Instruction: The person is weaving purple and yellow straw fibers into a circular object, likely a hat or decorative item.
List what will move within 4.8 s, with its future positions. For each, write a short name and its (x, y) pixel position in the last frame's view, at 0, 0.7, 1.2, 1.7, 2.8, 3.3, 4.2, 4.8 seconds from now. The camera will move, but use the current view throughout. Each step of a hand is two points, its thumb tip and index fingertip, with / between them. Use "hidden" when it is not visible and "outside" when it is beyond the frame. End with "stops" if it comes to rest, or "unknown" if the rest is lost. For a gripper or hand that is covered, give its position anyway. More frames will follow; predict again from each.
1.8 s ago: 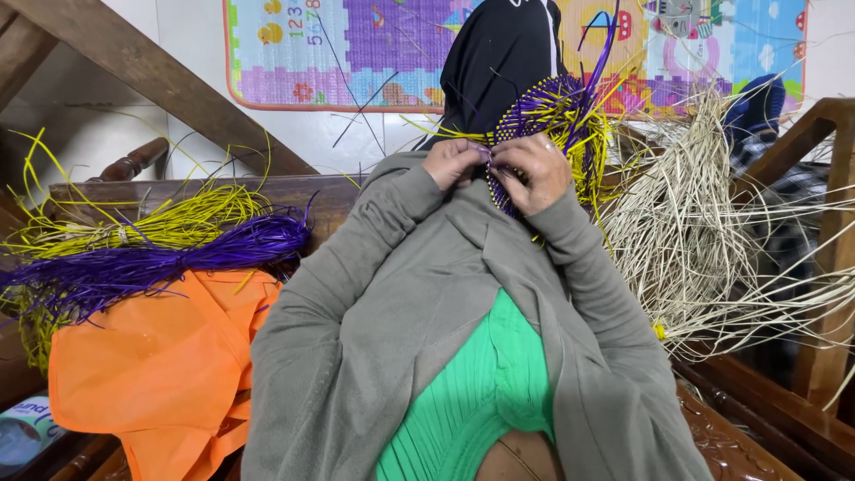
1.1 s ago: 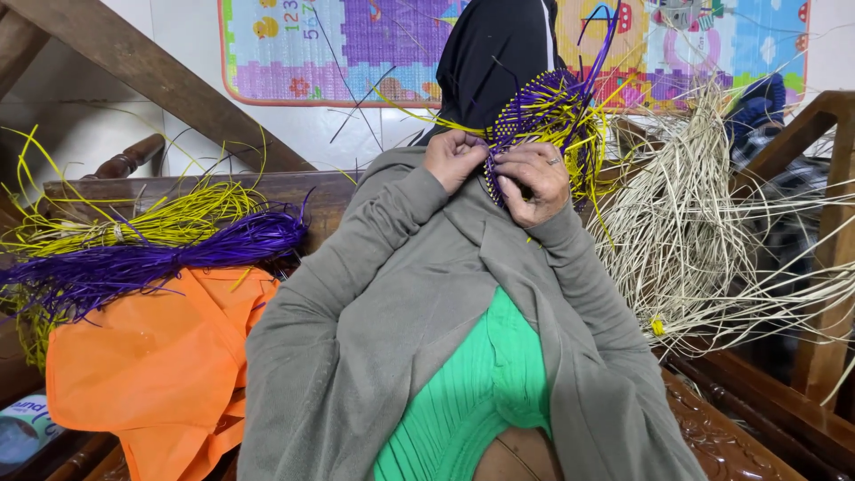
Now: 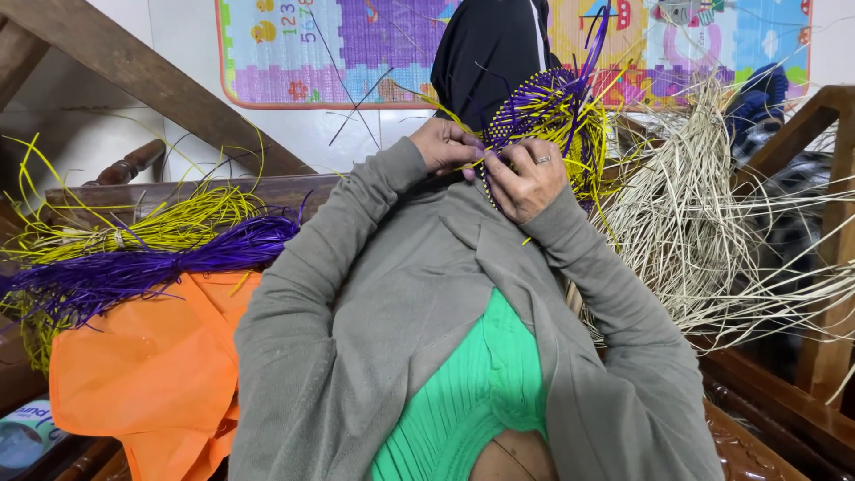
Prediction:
purple and yellow woven straw piece: (542, 135) (537, 134) (565, 144) (567, 152) (558, 161) (558, 163) (553, 150) (530, 137)
left hand: (481, 157)/(482, 149) (483, 147)/(482, 143) (486, 156)/(486, 154) (486, 155)/(483, 155) (485, 156)/(484, 155) (484, 154)/(483, 155) (475, 150)/(473, 147) (467, 149)/(465, 145)
right hand: (487, 174)/(487, 157) (490, 157)/(490, 137) (505, 164)/(506, 153) (511, 164)/(509, 159) (495, 169)/(494, 165) (496, 168)/(493, 164) (494, 162)/(491, 161) (474, 159)/(479, 155)

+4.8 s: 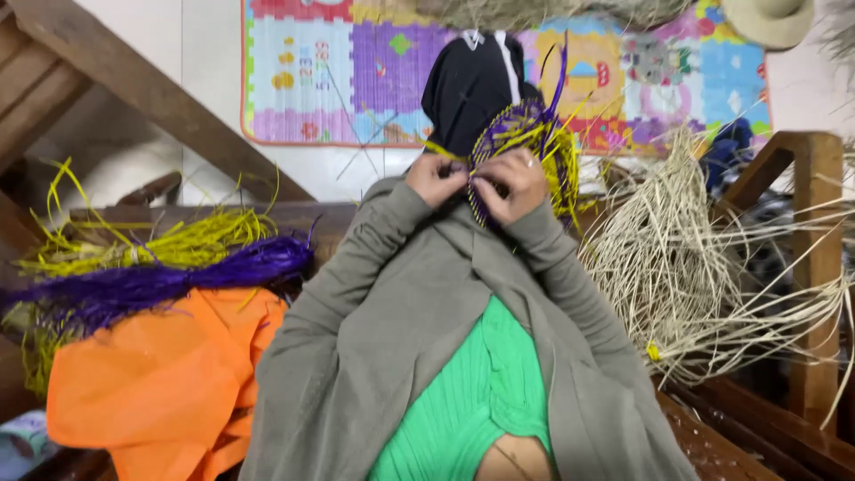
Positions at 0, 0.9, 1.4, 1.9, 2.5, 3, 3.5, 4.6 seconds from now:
right hand: (474, 176)/(478, 174) (472, 176)/(473, 171) (471, 160)/(481, 160) (522, 120)/(537, 116) (465, 185)/(469, 167) (456, 162)/(471, 157) (475, 176)/(473, 159) (482, 176)/(482, 176)

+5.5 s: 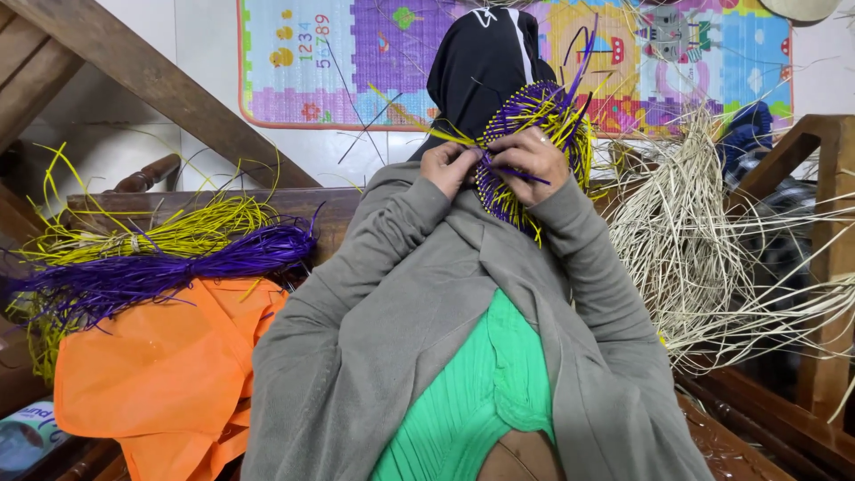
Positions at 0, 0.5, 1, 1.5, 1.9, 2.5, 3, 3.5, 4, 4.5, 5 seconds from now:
right hand: (492, 166)/(493, 166) (493, 154)/(488, 144) (502, 148)/(504, 140) (474, 188)/(476, 180) (478, 155)/(477, 147) (475, 148)/(473, 147) (477, 144)/(477, 145) (485, 184)/(480, 176) (490, 187)/(504, 158) (486, 186)/(484, 168) (489, 186)/(487, 168)

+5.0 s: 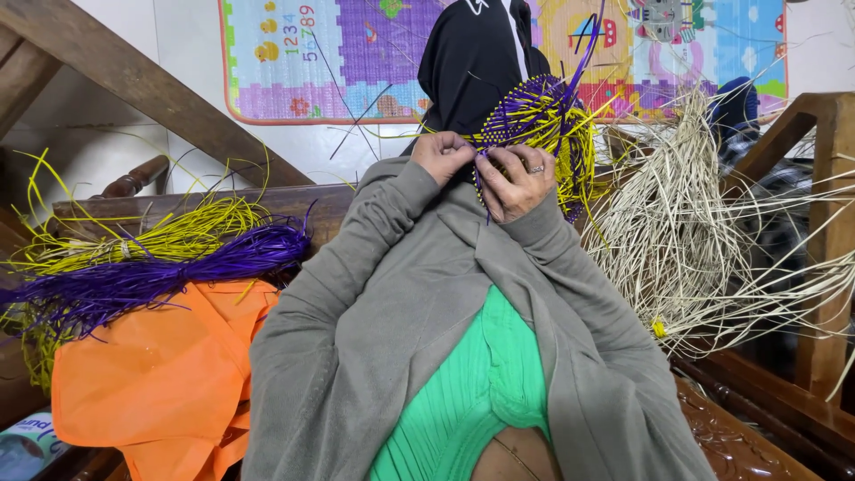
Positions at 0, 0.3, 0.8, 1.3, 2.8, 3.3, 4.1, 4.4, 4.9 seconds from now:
right hand: (479, 178)/(476, 160) (480, 174)/(477, 158) (482, 174)/(479, 157) (479, 159)/(480, 134) (495, 163)/(491, 140) (471, 158)/(473, 146) (476, 134)/(477, 118) (477, 142)/(476, 136) (483, 154)/(482, 153)

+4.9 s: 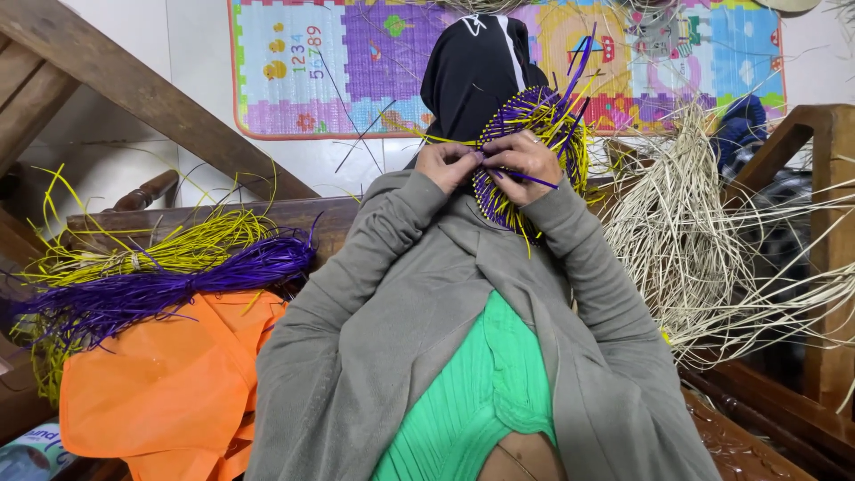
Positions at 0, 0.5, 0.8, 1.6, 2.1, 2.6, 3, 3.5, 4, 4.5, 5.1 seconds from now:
purple and yellow woven straw piece: (529, 160) (528, 155) (529, 158) (536, 158) (539, 159) (549, 166) (555, 161) (546, 159) (537, 167) stops
right hand: (486, 166)/(485, 165) (477, 137)/(472, 138) (490, 145)/(481, 144) (492, 144)/(483, 136) (496, 149)/(493, 142) (513, 152)/(512, 150) (494, 187)/(486, 176) (481, 183)/(468, 179) (497, 144)/(493, 137) (481, 146)/(480, 142) (480, 153)/(482, 149)

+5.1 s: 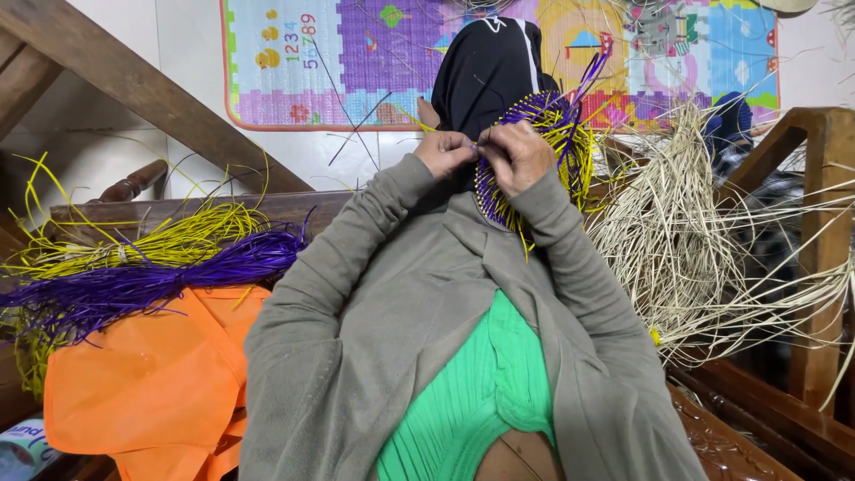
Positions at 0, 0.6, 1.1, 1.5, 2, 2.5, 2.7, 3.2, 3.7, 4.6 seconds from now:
purple and yellow woven straw piece: (533, 160) (534, 158) (536, 155) (537, 155) (538, 154) (530, 163) (530, 162) (528, 148) (477, 148) (485, 213)
left hand: (474, 150)/(477, 154) (477, 154)/(478, 154) (479, 153)/(476, 154) (480, 154)/(477, 155) (480, 157)/(482, 153) (481, 157)/(481, 154) (482, 157)/(484, 152) (482, 120)/(488, 115) (480, 62)/(485, 63) (490, 144)/(492, 148)
right hand: (479, 147)/(480, 143) (487, 181)/(485, 166) (483, 184)/(480, 160) (485, 184)/(481, 159) (486, 184)/(484, 160) (508, 150)/(510, 133) (511, 144)/(508, 139) (514, 136)/(516, 133) (509, 89)/(505, 72) (503, 132)/(505, 121)

